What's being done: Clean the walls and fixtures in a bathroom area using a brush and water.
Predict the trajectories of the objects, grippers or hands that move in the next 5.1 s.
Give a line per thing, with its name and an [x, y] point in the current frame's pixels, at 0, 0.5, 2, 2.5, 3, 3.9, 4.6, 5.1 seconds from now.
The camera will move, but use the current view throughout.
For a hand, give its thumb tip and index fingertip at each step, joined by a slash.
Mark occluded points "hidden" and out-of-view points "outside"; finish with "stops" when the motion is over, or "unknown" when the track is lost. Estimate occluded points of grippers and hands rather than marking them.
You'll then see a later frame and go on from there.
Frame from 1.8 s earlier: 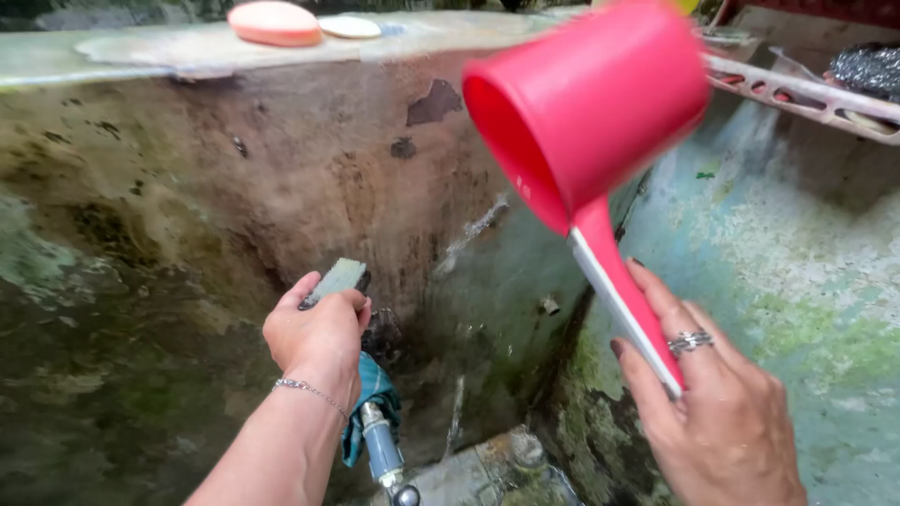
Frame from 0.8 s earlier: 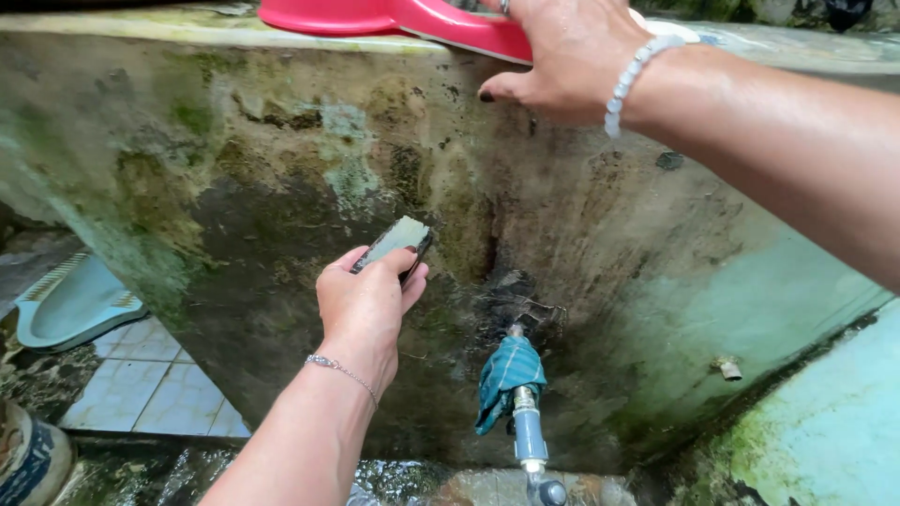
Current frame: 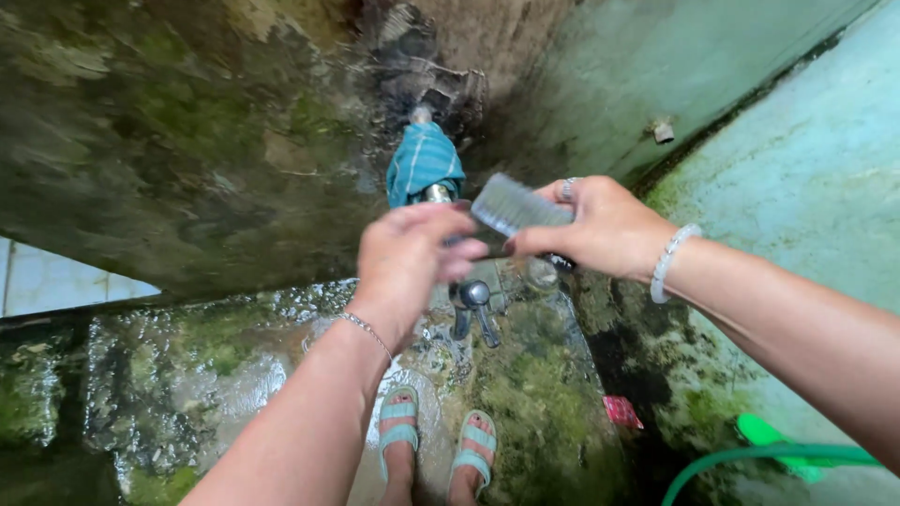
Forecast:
dark scrub brush with pale bristles: [520, 215] [450, 221] [442, 230] [463, 219] [465, 231] [472, 245] [486, 268] [477, 261]
left hand: [459, 220]/[458, 209] [442, 244]/[441, 246] [458, 277]/[448, 241] [457, 298]/[470, 279] [460, 299]/[469, 278] [431, 251]/[435, 250] [434, 283]/[444, 290] [463, 326]/[440, 286]
right hand: [520, 248]/[526, 220] [446, 244]/[460, 196] [452, 263]/[426, 212] [468, 253]/[444, 198] [497, 255]/[444, 239] [491, 250]/[477, 228] [494, 256]/[481, 273] [482, 230]/[482, 268]

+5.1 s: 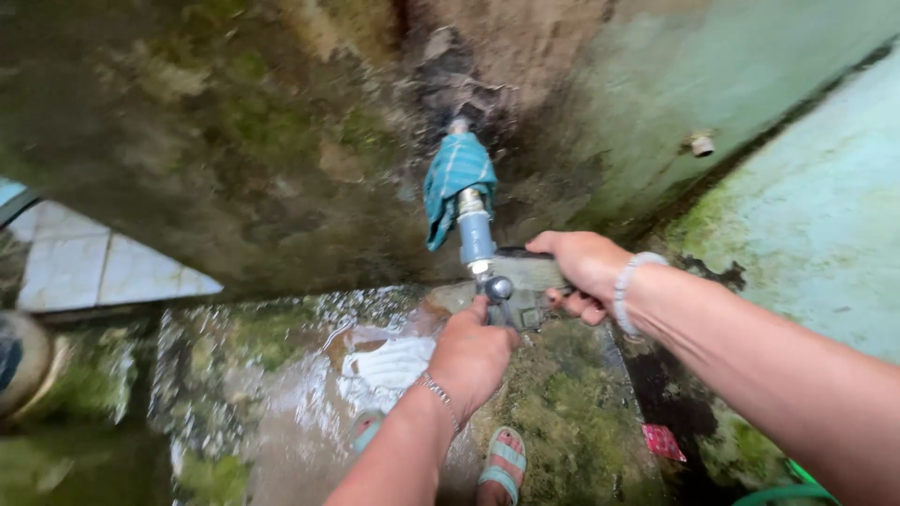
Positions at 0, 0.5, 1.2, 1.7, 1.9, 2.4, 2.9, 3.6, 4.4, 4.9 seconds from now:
dark scrub brush with pale bristles: [527, 273] [489, 283] [446, 286] [464, 287] [462, 302] [486, 269] [481, 243] [429, 154] [433, 156] [431, 139]
teal striped cloth: [458, 177] [458, 177] [458, 177] [458, 177] [458, 177] [469, 204] [463, 185] [401, 241] stops
left hand: [512, 336]/[488, 297] [438, 347]/[447, 324] [391, 318]/[411, 306] [405, 291]/[425, 270] [422, 279]/[437, 248] [432, 247]/[479, 220] [453, 209]/[454, 161] [377, 203]/[366, 173] [304, 83]/[346, 115] [296, 85]/[337, 126]
right hand: [533, 241]/[532, 280] [489, 322]/[512, 265] [435, 322]/[456, 264] [440, 311]/[490, 263] [430, 323]/[493, 288] [463, 277]/[488, 274] [463, 258]/[498, 247] [422, 136]/[427, 168] [434, 138]/[425, 161] [446, 129]/[432, 130]

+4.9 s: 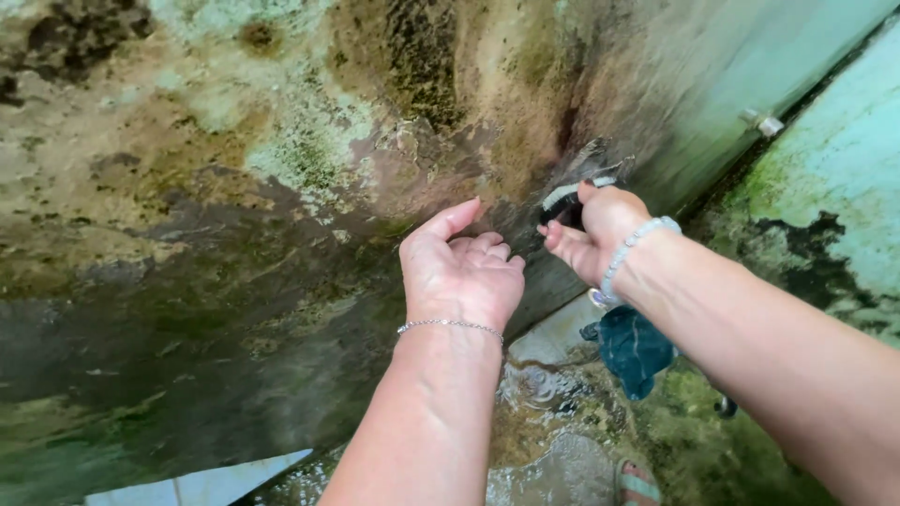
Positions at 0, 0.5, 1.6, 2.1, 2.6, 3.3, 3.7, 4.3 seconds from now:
dark scrub brush with pale bristles: [570, 202] [586, 204] [568, 203] [551, 195] [592, 210] [594, 226] [599, 229] [630, 221]
left hand: [475, 203]/[489, 227] [463, 211]/[492, 239] [459, 207]/[472, 214] [446, 202]/[478, 218] [450, 203]/[481, 221] [445, 209]/[481, 223] [443, 210]/[482, 221] [454, 219]/[486, 236]
right hand: [584, 188]/[568, 193] [602, 187]/[583, 202] [580, 188]/[568, 200] [568, 185]/[548, 203] [590, 234]/[612, 227] [602, 256]/[606, 209] [631, 259]/[590, 206] [670, 243]/[635, 198]

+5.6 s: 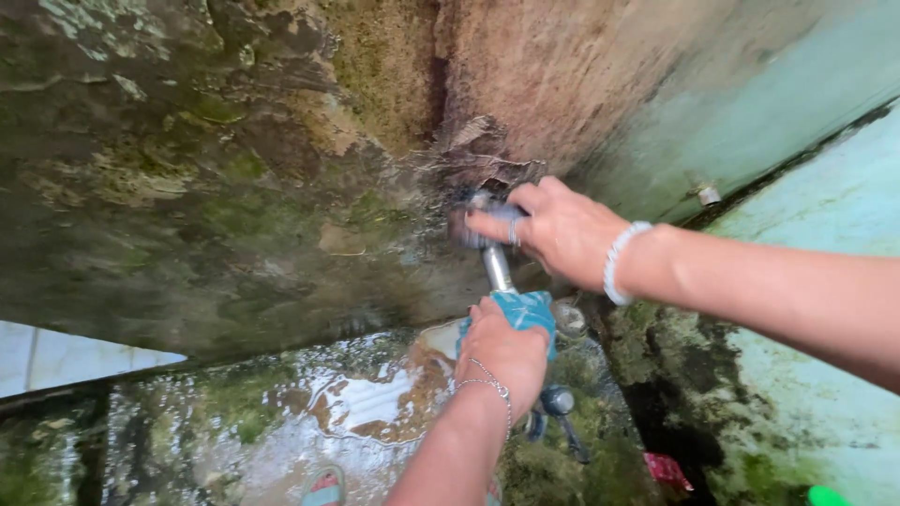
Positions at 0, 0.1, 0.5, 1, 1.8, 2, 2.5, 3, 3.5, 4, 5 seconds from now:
dark scrub brush with pale bristles: [489, 226] [499, 272] [504, 244] [514, 190] [538, 166] [540, 155] [523, 135] [527, 125] [527, 134] [529, 146] [518, 150]
teal striped cloth: [520, 316] [508, 317] [507, 308] [518, 304] [535, 319] [544, 307] [548, 311] [553, 284] stops
left hand: [534, 329]/[478, 299] [532, 327]/[472, 296] [533, 317]/[461, 278] [534, 314]/[475, 270] [531, 304]/[507, 281] [534, 294]/[508, 273] [512, 259]/[498, 263] [492, 244]/[493, 242] [507, 251]/[491, 247] [506, 227]/[480, 233] [511, 214]/[485, 228]
right hand: [538, 241]/[476, 218] [542, 288]/[479, 272] [511, 274]/[503, 216] [518, 178]/[504, 210] [549, 171]/[547, 163] [544, 155]/[541, 148] [533, 129]/[523, 128] [529, 119]/[512, 110] [530, 125]/[513, 117] [534, 151]/[516, 150] [520, 150]/[504, 147]

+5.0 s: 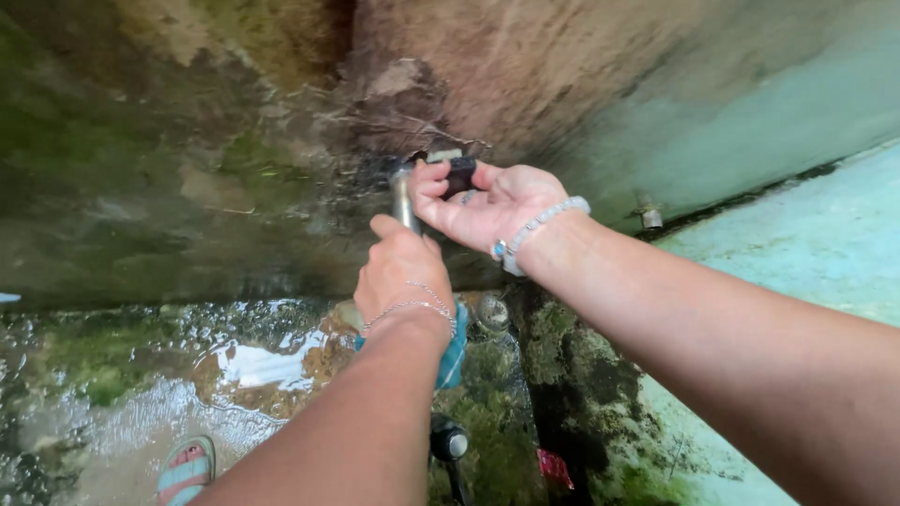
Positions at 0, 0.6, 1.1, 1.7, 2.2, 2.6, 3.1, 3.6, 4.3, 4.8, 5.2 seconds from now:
dark scrub brush with pale bristles: [450, 173] [466, 143] [466, 193] [398, 157] [376, 158] [395, 154] [436, 135] [424, 142] [364, 152] [344, 175] [353, 163]
left hand: [425, 241]/[393, 247] [413, 236]/[388, 246] [414, 239]/[388, 247] [414, 235]/[392, 245] [419, 230]/[392, 238] [429, 232]/[398, 241] [422, 230]/[396, 240] [419, 231]/[399, 242] [429, 226]/[400, 236] [424, 223]/[397, 234] [421, 221]/[400, 234]
right hand: [452, 173]/[434, 165] [472, 146]/[459, 130] [506, 251]/[506, 159] [473, 139]/[381, 152] [425, 171]/[354, 162] [446, 173]/[364, 159] [494, 151]/[408, 150] [475, 152]/[397, 153] [409, 170]/[344, 136] [402, 190]/[329, 146] [422, 180]/[388, 156]

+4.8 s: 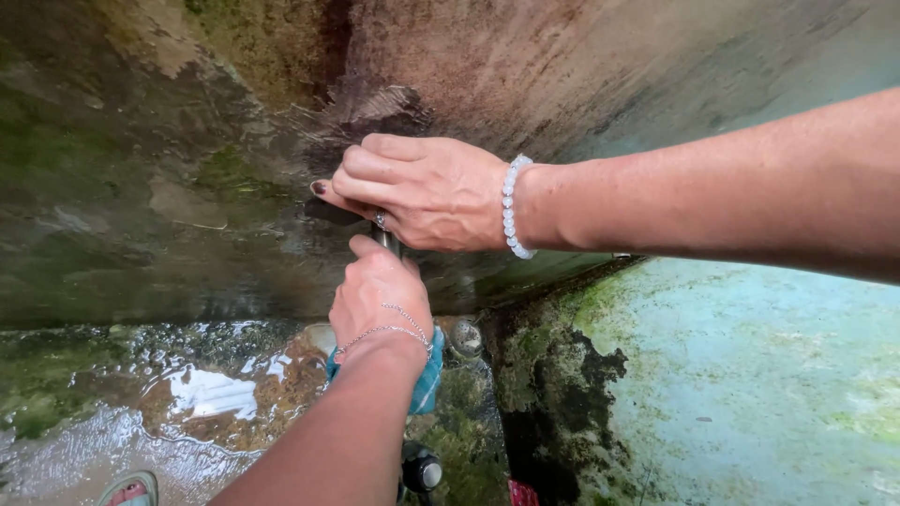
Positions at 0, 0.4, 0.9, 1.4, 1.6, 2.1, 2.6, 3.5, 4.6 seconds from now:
dark scrub brush with pale bristles: [332, 205] [342, 195] [342, 213] [411, 169] [362, 184] [545, 256] [427, 217] stops
right hand: [389, 224]/[319, 176] [409, 217]/[378, 190] [423, 244]/[412, 222] [516, 216]/[441, 193] [440, 216]/[380, 190] [572, 285]/[549, 228] [450, 224]/[407, 245] [454, 232]/[408, 244] [445, 231]/[401, 246]

